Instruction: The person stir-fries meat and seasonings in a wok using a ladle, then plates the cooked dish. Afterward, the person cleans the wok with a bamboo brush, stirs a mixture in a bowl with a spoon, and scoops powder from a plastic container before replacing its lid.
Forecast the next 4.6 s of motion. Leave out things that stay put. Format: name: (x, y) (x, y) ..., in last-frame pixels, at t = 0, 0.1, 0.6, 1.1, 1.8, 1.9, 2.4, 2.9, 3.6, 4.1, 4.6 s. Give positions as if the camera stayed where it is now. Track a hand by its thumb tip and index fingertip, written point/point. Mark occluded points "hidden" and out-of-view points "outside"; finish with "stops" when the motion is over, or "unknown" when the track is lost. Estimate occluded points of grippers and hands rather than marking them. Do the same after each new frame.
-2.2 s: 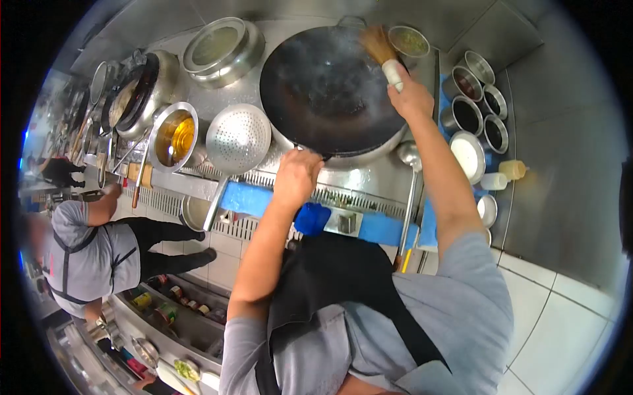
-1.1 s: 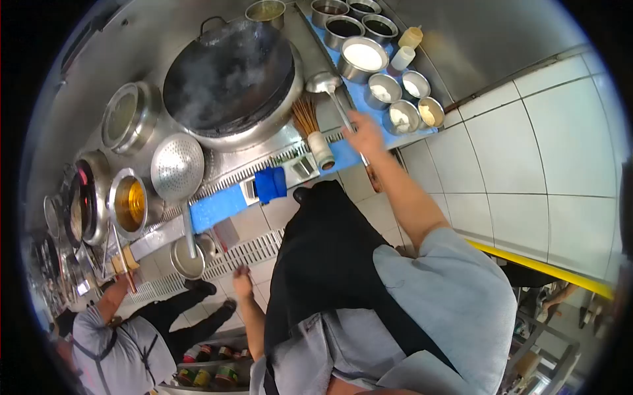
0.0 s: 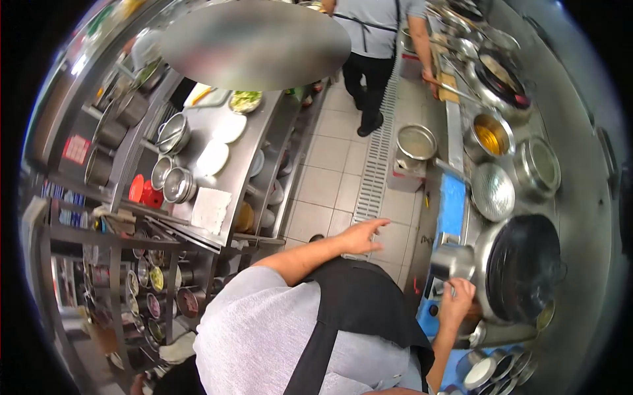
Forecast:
steel seasoning cup with white powder: (453, 263) (419, 243) (295, 179) (347, 188) (417, 225) (432, 237) (448, 345) (451, 379) stops
steel seasoning cup with off-white granules: (424, 380) (424, 380) (424, 380) (424, 380) (424, 380) (424, 380) (424, 380) (424, 380) (424, 380) (423, 379) (439, 358)
small metal spoon: hidden hidden hidden hidden hidden hidden hidden (423, 370) (418, 370) (407, 380) (431, 366)
left hand: (380, 249)/(387, 222) (381, 253)/(389, 212) (298, 209)/(285, 160) (292, 208)/(296, 181) (359, 213)/(368, 198) (370, 216)/(381, 202) (396, 245)/(411, 239) (367, 239)/(372, 232) (395, 256)/(397, 249) (377, 245)/(379, 241) (406, 273)/(421, 264)
right hand: (447, 287)/(450, 284) (420, 268)/(422, 264) (319, 196)/(327, 182) (365, 193)/(373, 206) (433, 233)/(434, 238) (441, 250)/(440, 254) (442, 359)/(432, 360) (446, 389)/(436, 391) (419, 375)/(425, 374) (409, 383)/(406, 382) (431, 369)/(423, 372)

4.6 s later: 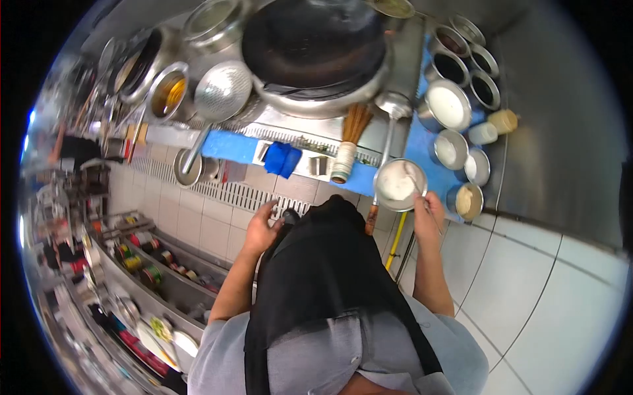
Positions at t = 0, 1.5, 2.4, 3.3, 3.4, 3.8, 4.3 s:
steel seasoning cup with off-white granules: (400, 185) (91, 236) (68, 210) (63, 207) (61, 209) (62, 221) (69, 249)
small metal spoon: (416, 185) (91, 224) (67, 205) (61, 207) (59, 209) (60, 221) (69, 256)
left hand: (283, 222)/(275, 203) (99, 243)/(91, 246) (71, 215)/(67, 217) (63, 210)/(62, 213) (61, 212)/(60, 215) (60, 223)/(61, 228) (68, 252)/(70, 255)
right hand: (415, 194)/(418, 204) (89, 227)/(88, 228) (66, 206)/(66, 207) (61, 209)/(62, 208) (60, 210)/(61, 210) (62, 224)/(64, 225) (68, 254)/(71, 254)

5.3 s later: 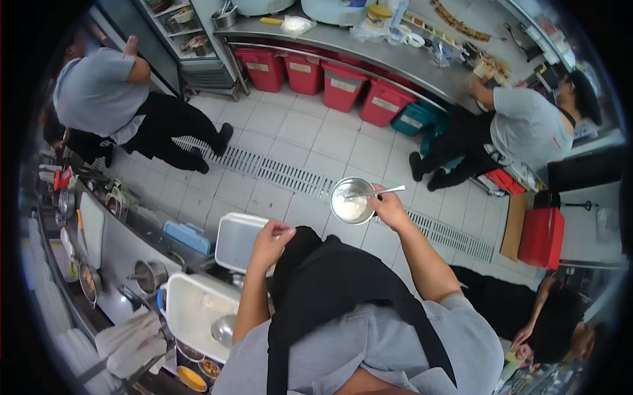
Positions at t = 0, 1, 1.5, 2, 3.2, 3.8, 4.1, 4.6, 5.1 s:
steel seasoning cup with off-white granules: (354, 200) (381, 48) stops
small metal spoon: (377, 193) (389, 45) stops
red plastic bin with bag liner: (304, 76) hidden hidden (297, 69) (278, 91) (279, 86) stops
red plastic bin lid: (302, 58) hidden hidden (293, 63) (276, 91) (274, 79) (261, 76) (235, 124) (230, 129)
left hand: (293, 232)/(288, 228) (296, 65)/(295, 73) (295, 57)/(296, 59) (294, 62)/(295, 63) (237, 113)/(233, 115) (249, 89)/(244, 96) (228, 97)/(230, 102) (202, 123)/(208, 133) (196, 129)/(202, 140)
right hand: (367, 198)/(364, 188) (386, 45)/(386, 48) (321, 41)/(323, 33) (316, 44)/(318, 32) (296, 62)/(303, 70) (298, 65)/(306, 68) (279, 63)/(285, 61) (275, 86)/(275, 85) (269, 103)/(271, 102)

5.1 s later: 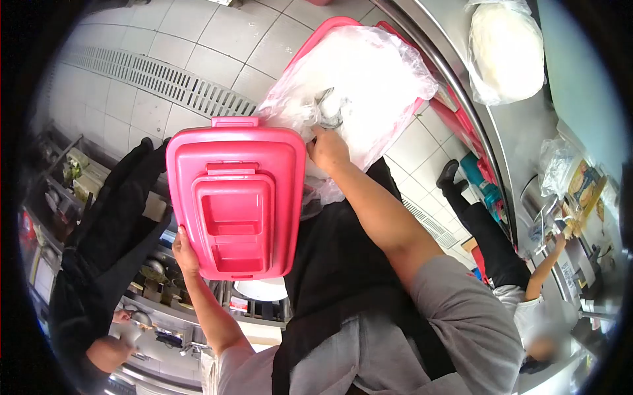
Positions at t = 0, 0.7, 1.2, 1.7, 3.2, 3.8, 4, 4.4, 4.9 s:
red plastic bin lid: (235, 200) (228, 194) (225, 193) (224, 196) (260, 229) (230, 230) (216, 223) (247, 176) (357, 115)
metal scoop: (327, 110) (339, 135) (338, 146) (331, 112) (553, 241) (561, 248) (519, 240) (370, 154) hidden
left hand: (178, 226)/(192, 226) (166, 217)/(177, 216) (163, 216)/(175, 219) (159, 219)/(169, 218) (184, 324)/(191, 302) (165, 312)/(177, 298) (156, 303)/(170, 287) (158, 233)/(179, 219) (301, 121)/(276, 105)
right hand: (313, 142)/(315, 129) (345, 152)/(350, 159) (336, 164)/(332, 170) (319, 124)/(317, 127) (548, 267)/(544, 266) (558, 274)/(557, 270) (518, 270)/(515, 273) (393, 182)/(393, 160) (391, 144)/(411, 133)

